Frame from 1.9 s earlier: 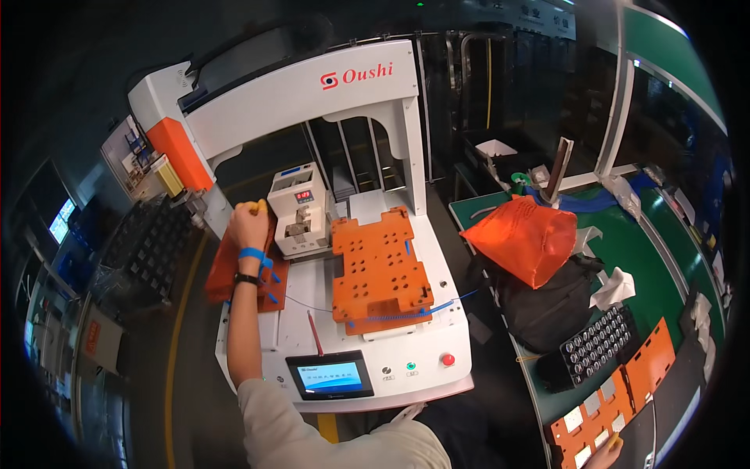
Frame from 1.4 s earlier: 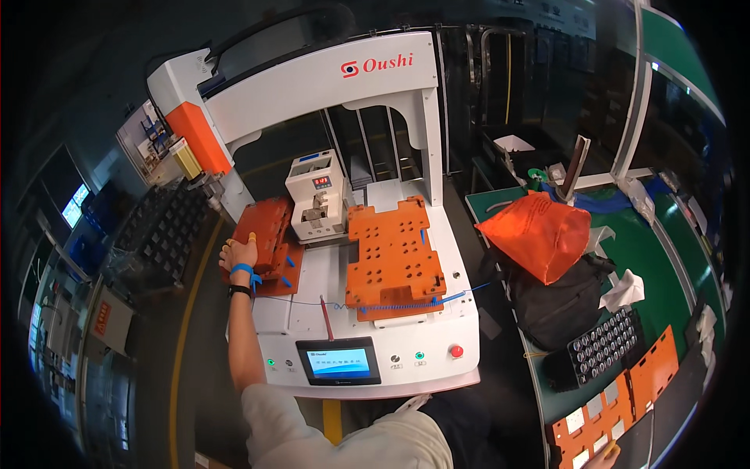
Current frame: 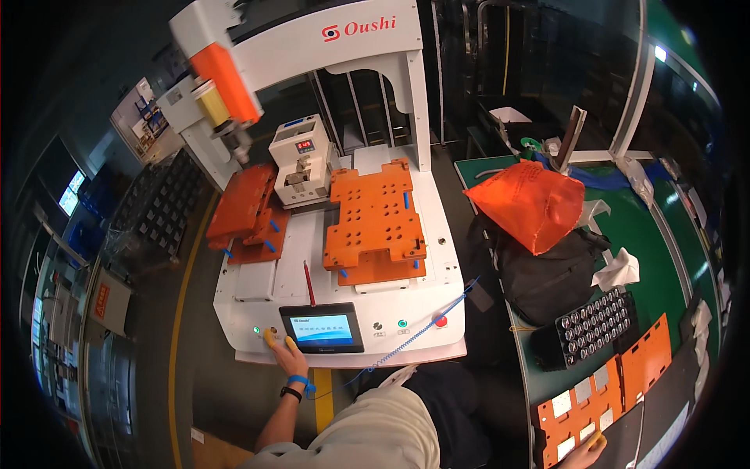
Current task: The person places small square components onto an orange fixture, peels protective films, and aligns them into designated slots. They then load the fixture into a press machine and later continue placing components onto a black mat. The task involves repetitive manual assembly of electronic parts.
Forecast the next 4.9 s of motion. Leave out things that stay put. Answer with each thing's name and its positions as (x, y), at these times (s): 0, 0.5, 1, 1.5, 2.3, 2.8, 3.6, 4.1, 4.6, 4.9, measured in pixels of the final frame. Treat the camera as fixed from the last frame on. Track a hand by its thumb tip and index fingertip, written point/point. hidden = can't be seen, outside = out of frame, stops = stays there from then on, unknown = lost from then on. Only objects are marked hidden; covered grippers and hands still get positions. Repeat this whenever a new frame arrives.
white square plate with round lens: (587, 433) (587, 433) (587, 433) (587, 433) (587, 433) (587, 433) (604, 457) outside outside outside
white square plate with round lens: (606, 419) (606, 419) (606, 419) (606, 419) (606, 419) (606, 419) (624, 453) (593, 462) stops
left hand: (287, 337)/(270, 334) (285, 337)/(270, 334) (288, 335)/(268, 331) (289, 334)/(269, 329) (354, 313)/(334, 288) (509, 456)/(533, 452) (546, 438)/(571, 409) (540, 441)/(564, 418) (543, 445)/(576, 421) (536, 448)/(564, 427)
right hand: (602, 428)/(597, 435) (602, 426)/(597, 434) (601, 427)/(596, 434) (602, 426)/(597, 434) (591, 435)/(588, 437) (592, 429)/(585, 437) (613, 457)/(609, 463) outside outside outside

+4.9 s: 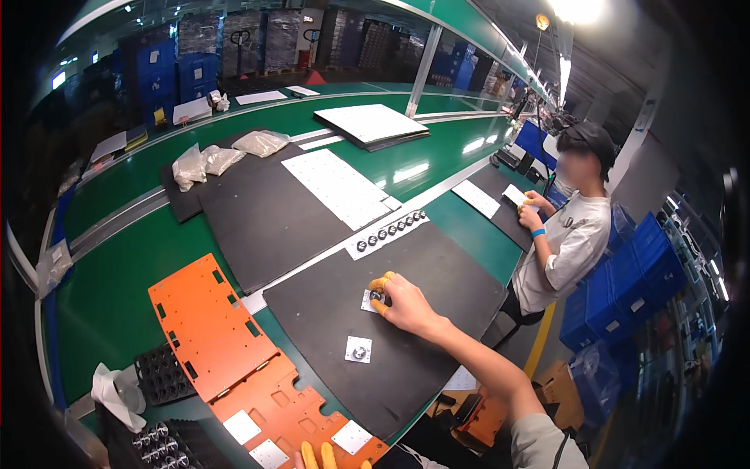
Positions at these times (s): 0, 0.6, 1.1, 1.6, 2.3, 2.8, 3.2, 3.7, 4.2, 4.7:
white square plate with round lens: (376, 299) (338, 281) (341, 270) (352, 258) (355, 252) stops
white square plate with round lens: (359, 349) (359, 349) (359, 349) (359, 349) (359, 349) (359, 349) (359, 349) (351, 304) (340, 276) (338, 263)
left hand: (365, 462)/(325, 445) outside/(340, 450) (373, 466)/(339, 449) outside/(328, 455) outside/(325, 455) outside/(348, 453) outside/(347, 454) unknown
right hand: (376, 302)/(376, 289) (343, 286)/(341, 272) (346, 273)/(350, 260) (355, 262)/(363, 249) (351, 254)/(355, 242) (349, 253)/(349, 246) (347, 295)/(356, 282) (360, 311)/(363, 296) (345, 278)/(350, 264) (344, 265)/(345, 254)

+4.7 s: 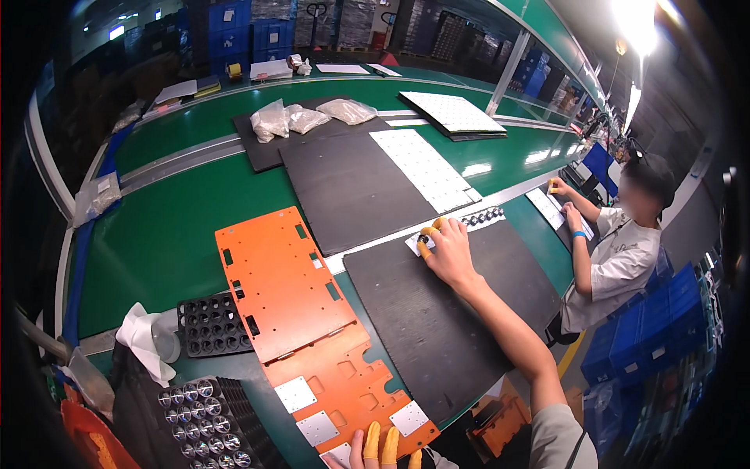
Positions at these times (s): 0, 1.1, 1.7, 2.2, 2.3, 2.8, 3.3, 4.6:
white square plate with round lens: (409, 419) (409, 419) (409, 419) (409, 419) (409, 419) (405, 418) (418, 395) (410, 241)
left hand: (416, 454)/(394, 432) (410, 445)/(388, 427) (383, 422)/(355, 410) (391, 423)/(358, 407) (374, 415)/(343, 402) (387, 425)/(346, 407) (394, 428)/(347, 411) (401, 433)/(358, 416)
right hand: (422, 245)/(426, 234) (402, 344)/(417, 341) (379, 374)/(380, 369) (364, 375)/(371, 367) (361, 376)/(368, 368) (382, 389)/(390, 384) (405, 369)/(404, 369) (408, 245)/(411, 230)

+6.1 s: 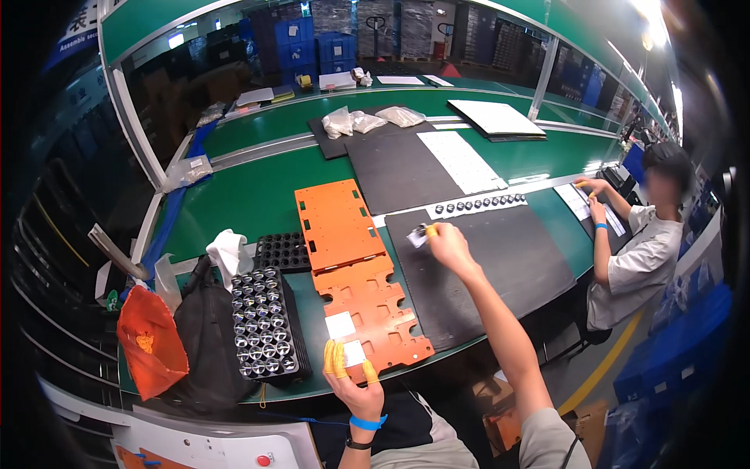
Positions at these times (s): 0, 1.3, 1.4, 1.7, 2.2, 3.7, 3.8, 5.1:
white square plate with round lens: (418, 236) hidden hidden (425, 212) stops
white square plate with round lens: (340, 325) (340, 325) (340, 325) (337, 325) hidden (424, 264) (422, 262) (409, 220)
white square plate with round lens: (352, 353) (352, 353) (352, 353) (346, 353) (339, 367) (385, 302) stops
left hand: (367, 362)/(340, 346) (362, 353)/(320, 336) (362, 352)/(320, 335) (361, 360)/(326, 347) (343, 364)/(332, 369) (373, 310)/(367, 311) (374, 314)/(368, 315) (378, 317)/(373, 317)
right hand: (431, 231)/(432, 238) (403, 235)/(402, 220) (396, 243)/(395, 228) (348, 321)/(357, 313) (328, 339)/(333, 337) (432, 265)/(438, 259) (424, 261)/(428, 254) (414, 220)/(411, 212)

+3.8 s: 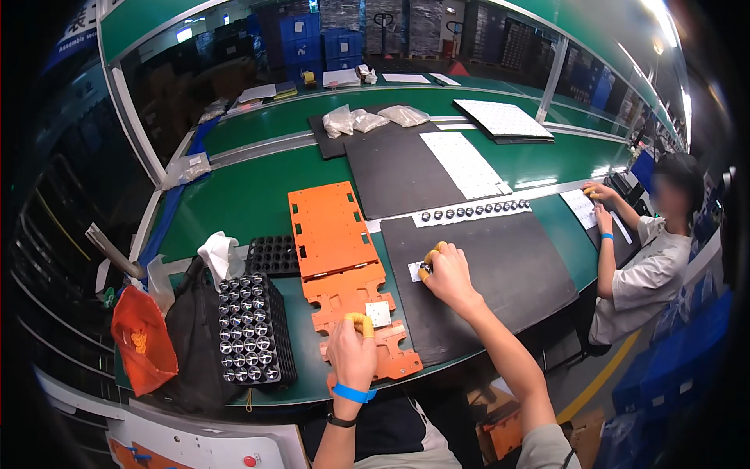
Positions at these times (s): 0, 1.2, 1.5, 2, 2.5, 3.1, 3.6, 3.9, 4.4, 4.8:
white square plate with round lens: (421, 270) (411, 224) (410, 224) (412, 218) stops
white square plate with round lens: (377, 313) (380, 315) (379, 314) (338, 316) (400, 244) (398, 224) stops
left hand: (366, 323)/(361, 324) (371, 326)/(365, 326) (370, 326)/(364, 326) (343, 328)/(356, 319) (375, 337)/(380, 326) (393, 350)/(391, 345) stops
right hand: (423, 269)/(428, 262) (415, 224)/(413, 215) (412, 221)/(409, 211) (363, 325)/(355, 299) (412, 253)/(412, 240) (405, 225)/(405, 216) (403, 225)/(406, 213) (418, 201)/(427, 186) (452, 187)/(475, 179) (458, 185)/(485, 182)

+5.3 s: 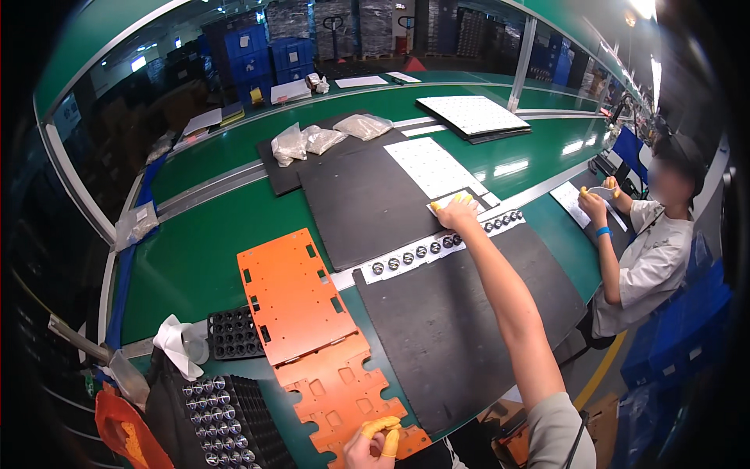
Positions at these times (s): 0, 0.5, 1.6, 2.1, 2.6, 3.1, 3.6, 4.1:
bunch of flat white square plates: (455, 205) (439, 210) (391, 219) (372, 222) (368, 229) (367, 227) (370, 228) (375, 224)
right hand: (431, 205)/(459, 194) (415, 209)/(448, 198) (366, 222)/(396, 209) (330, 242)/(358, 207) (331, 249)/(340, 231) (330, 238)/(346, 231) (334, 234)/(335, 228) (344, 225)/(339, 212)

